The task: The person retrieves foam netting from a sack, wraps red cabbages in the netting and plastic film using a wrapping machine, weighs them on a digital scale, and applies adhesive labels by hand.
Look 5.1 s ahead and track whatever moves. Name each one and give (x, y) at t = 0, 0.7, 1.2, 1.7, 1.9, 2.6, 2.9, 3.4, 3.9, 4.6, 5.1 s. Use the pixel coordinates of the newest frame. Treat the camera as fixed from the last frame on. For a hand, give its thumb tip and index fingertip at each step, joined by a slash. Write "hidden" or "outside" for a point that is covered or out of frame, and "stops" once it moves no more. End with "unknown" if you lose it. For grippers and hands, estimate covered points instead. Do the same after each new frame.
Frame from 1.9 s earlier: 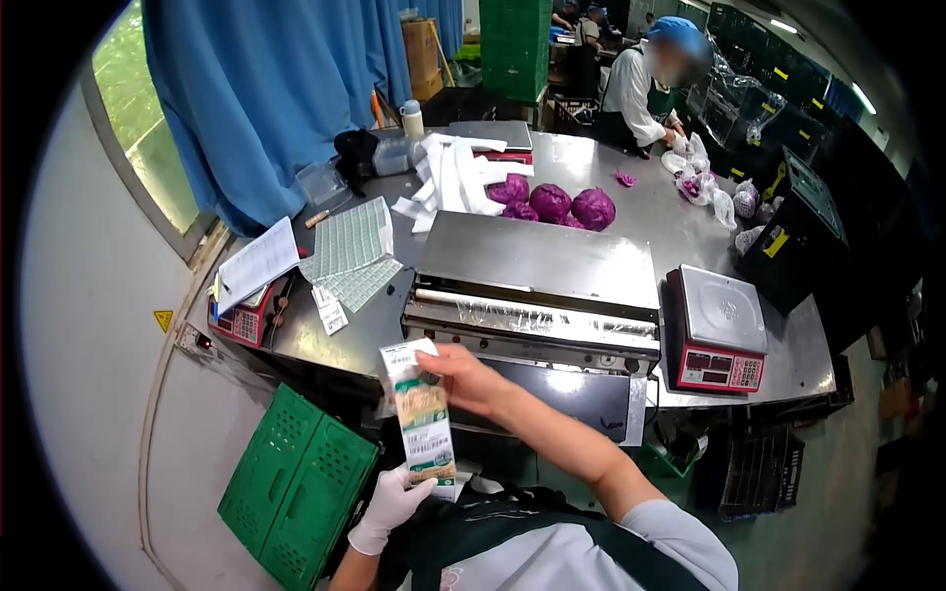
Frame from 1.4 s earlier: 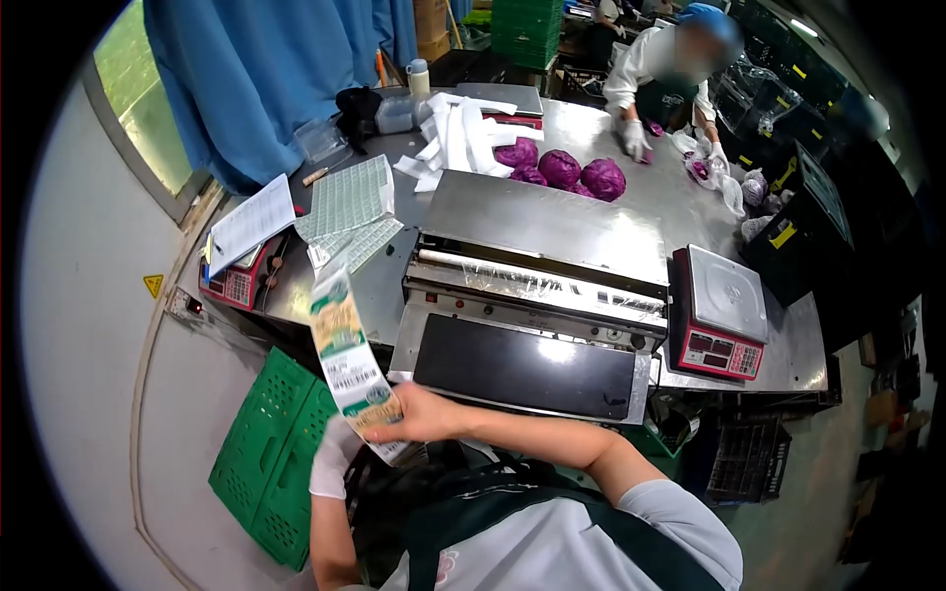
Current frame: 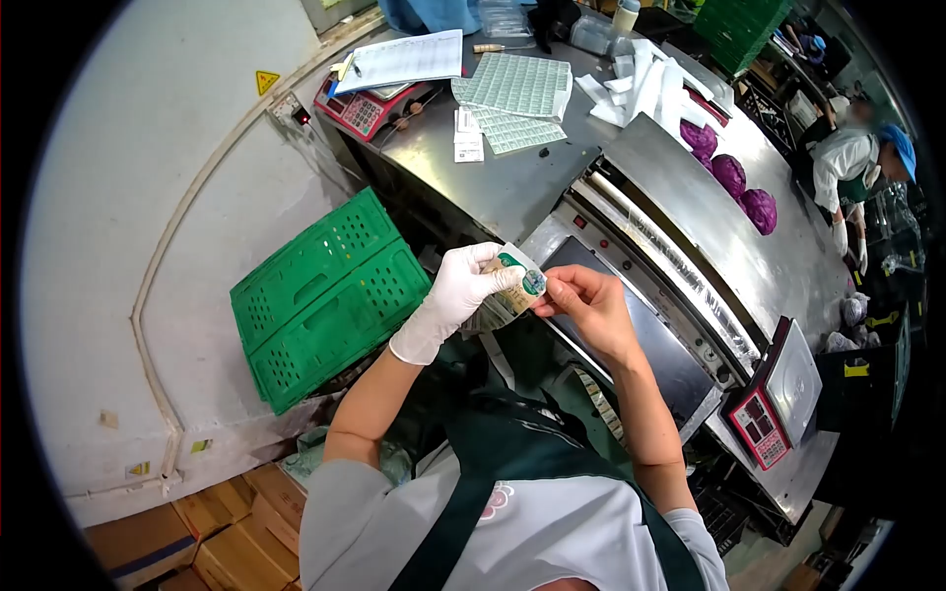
strip of printed labels: (510, 293) (508, 301) (500, 276) (452, 240) (452, 239) (459, 235) (459, 244) (477, 235) (478, 224) stops
small round teal sticker: (534, 281) (537, 301) (527, 270) hidden hidden hidden hidden hidden hidden hidden hidden
left hand: (520, 276)/(523, 267) (529, 295)/(526, 281) (512, 250)/(502, 242) (456, 205)/(451, 205) (461, 207)/(453, 205) (463, 204)/(449, 207) (462, 204)/(449, 209) (484, 212)/(466, 204) (557, 251)/(538, 241) (555, 251)/(542, 243) (601, 104)/(589, 104)
right hand: (553, 281)/(538, 280) (538, 294)/(528, 299) (523, 268)/(519, 277) (531, 319)/(527, 325) (536, 325)/(530, 329) (534, 321)/(531, 326) (556, 344)/(551, 346) (740, 405)/(732, 404) (811, 332)/(806, 334) (795, 257)/(795, 251) (796, 245)/(797, 240)

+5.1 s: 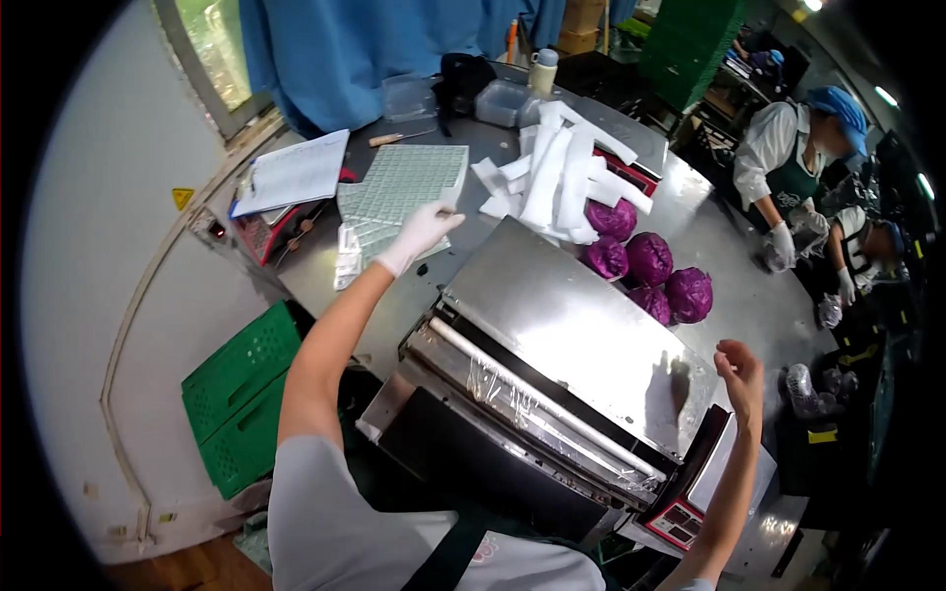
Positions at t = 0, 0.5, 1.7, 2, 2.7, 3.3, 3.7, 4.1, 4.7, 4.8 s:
white foam net sleeve: hidden hidden (693, 524) (748, 536) (748, 475) (714, 306) (681, 296) (752, 317) (710, 578) (668, 590)
large red cabbage: (687, 294) (687, 294) (687, 294) (687, 294) (687, 294) (685, 297) (683, 299) (769, 299) hidden hidden
left hand: (461, 218)/(454, 216) (536, 207)/(532, 205) (735, 491)/(733, 469) (753, 504)/(752, 481) (778, 452)/(772, 454) (709, 268)/(697, 283) (670, 260)/(668, 275) (757, 291)/(754, 294) unknown
right hand: (718, 359)/(722, 348) (734, 440)/(740, 433) (768, 476)/(763, 468) (757, 497)/(773, 483) (757, 456)/(760, 446) (739, 315)/(733, 316) (711, 290)/(689, 288) (774, 317)/(761, 300) (738, 554)/(746, 541) (706, 580)/(696, 572)

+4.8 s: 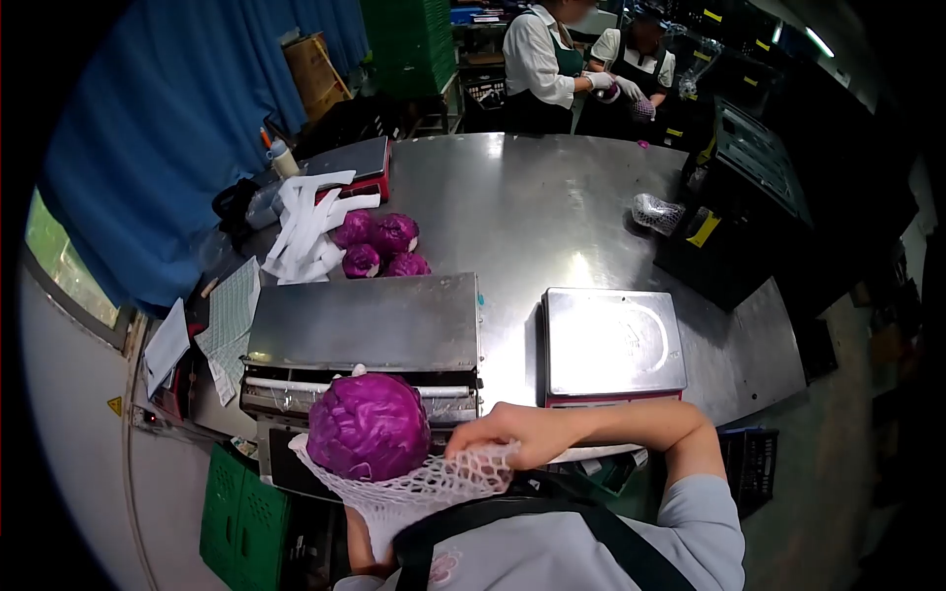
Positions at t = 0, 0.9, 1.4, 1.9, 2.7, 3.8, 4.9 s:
white foam net sleeve: (411, 489) (350, 508) (259, 414) (297, 339) stops
large red cabbage: hidden (369, 498) (273, 412) (308, 335) (311, 332) (313, 336) (305, 340)
right hand: (500, 468)/(457, 461) (386, 445)/(387, 459) (299, 450)/(313, 358) (331, 282)/(346, 304) (340, 305)/(355, 311) (347, 339)/(365, 304) (381, 330)/(383, 310)

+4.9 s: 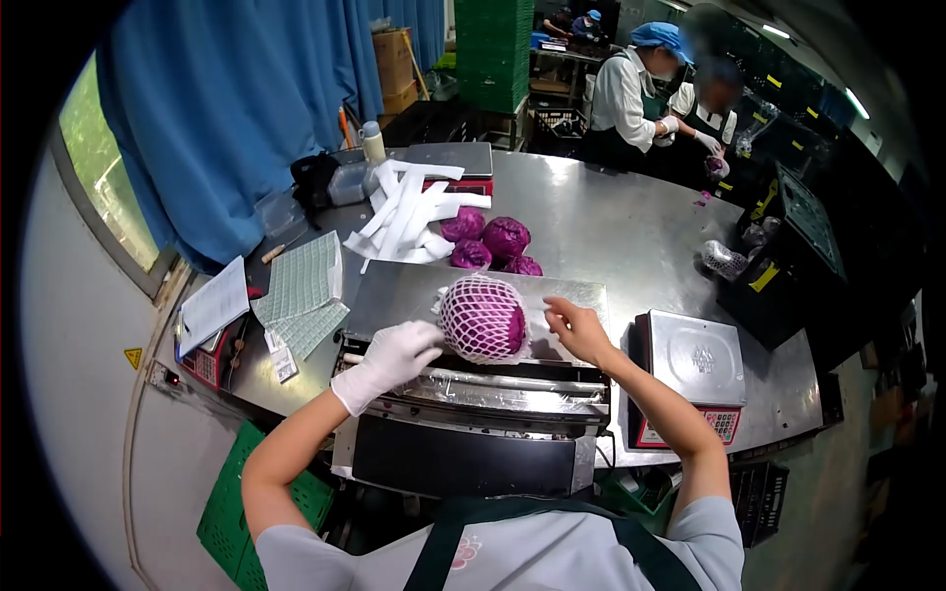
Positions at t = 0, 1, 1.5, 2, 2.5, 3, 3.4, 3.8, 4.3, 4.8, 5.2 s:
white foam net sleeve: (482, 318) (482, 318) (486, 301) (473, 473) (478, 480) (489, 484) (492, 512) (516, 551) (581, 535) (629, 512) (652, 469)
large red cabbage: (483, 318) (483, 318) (486, 301) (475, 470) (480, 477) (490, 481) (492, 512) (516, 551) (581, 535) (629, 512) (652, 469)
clear plastic film: (480, 387) (477, 310) (489, 312) (476, 454) (476, 468) (491, 474) (496, 497) (515, 535) (572, 535) (623, 513) (649, 469)
left hand: (436, 353)/(440, 338) (374, 291)/(383, 283) (467, 334)/(463, 270) (445, 437)/(465, 465) (421, 489)/(418, 501) (451, 448)/(441, 457) (477, 465)/(493, 455) (520, 498)/(540, 493) (519, 456)/(539, 448) (625, 534)/(628, 470) (656, 488)/(642, 425)
right hand: (547, 321)/(544, 302) (596, 311)/(589, 292) (505, 342)/(522, 275) (507, 445)/(499, 472) (536, 499)/(540, 511) (544, 460)/(554, 471) (517, 468)/(534, 475) (516, 499)/(540, 506) (565, 527)/(546, 531) (653, 488)/(631, 485) (686, 437)/(658, 434)

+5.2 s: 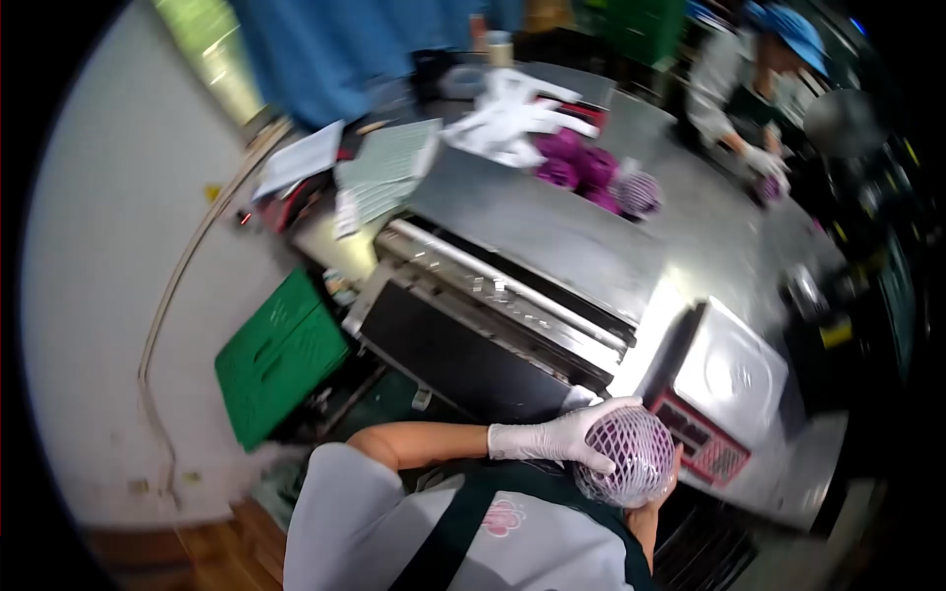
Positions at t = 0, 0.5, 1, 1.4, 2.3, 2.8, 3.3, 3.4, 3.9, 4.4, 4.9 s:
white foam net sleeve: (625, 457) (417, 334) (345, 238) (353, 223) stops
large red cabbage: (625, 457) (417, 334) (345, 238) (353, 223) stops
clear plastic film: (625, 457) (419, 335) (346, 239) (354, 225) stops
red cabbage in foam net: (639, 194) (639, 194) (639, 194) (639, 194) (651, 199) (645, 187) (675, 201) (692, 212) (757, 373) (767, 383) (778, 383)
left hand: (608, 474)/(636, 401) (352, 332)/(391, 308) (337, 238)/(330, 215) (353, 233)/(338, 201) (320, 241)/(307, 220) (306, 243)/(294, 227) (297, 242)/(285, 226) (304, 229)/(293, 211) (517, 205)/(540, 167) (747, 381)/(775, 357) (773, 393)/(790, 373)
right hand: (677, 444)/(652, 424) (550, 368)/(565, 332) (503, 332)/(519, 311) (588, 216)/(597, 211) (644, 197)/(669, 189) (643, 181)/(655, 177) (697, 209)/(680, 198) (716, 222)/(699, 210) (780, 377)/(764, 364) (792, 399)/(788, 391) (780, 406)/(790, 397)

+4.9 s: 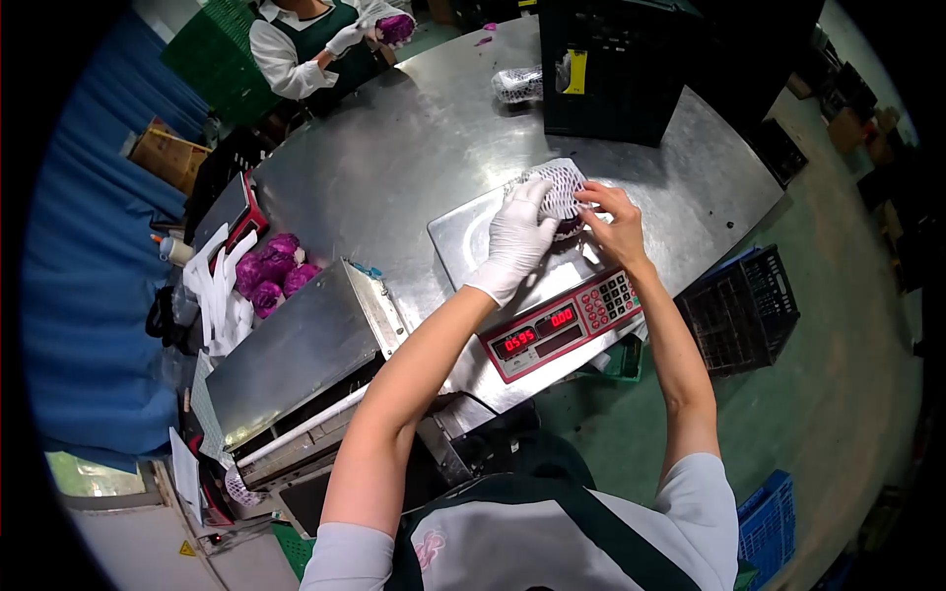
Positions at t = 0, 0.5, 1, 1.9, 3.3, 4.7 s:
red cabbage in foam net: (550, 202) (556, 215) (557, 208) (560, 195) (481, 242) (253, 401)
left hand: (555, 217)/(545, 182) (502, 156)/(515, 168) (515, 161)/(524, 171) (511, 168)/(499, 170) (411, 229)/(423, 225) (267, 466)/(267, 451)
right hand: (581, 212)/(579, 193) (600, 166)/(598, 169) (608, 170)/(606, 172) (633, 196)/(629, 194) (512, 223)/(492, 222) (317, 445)/(305, 439)

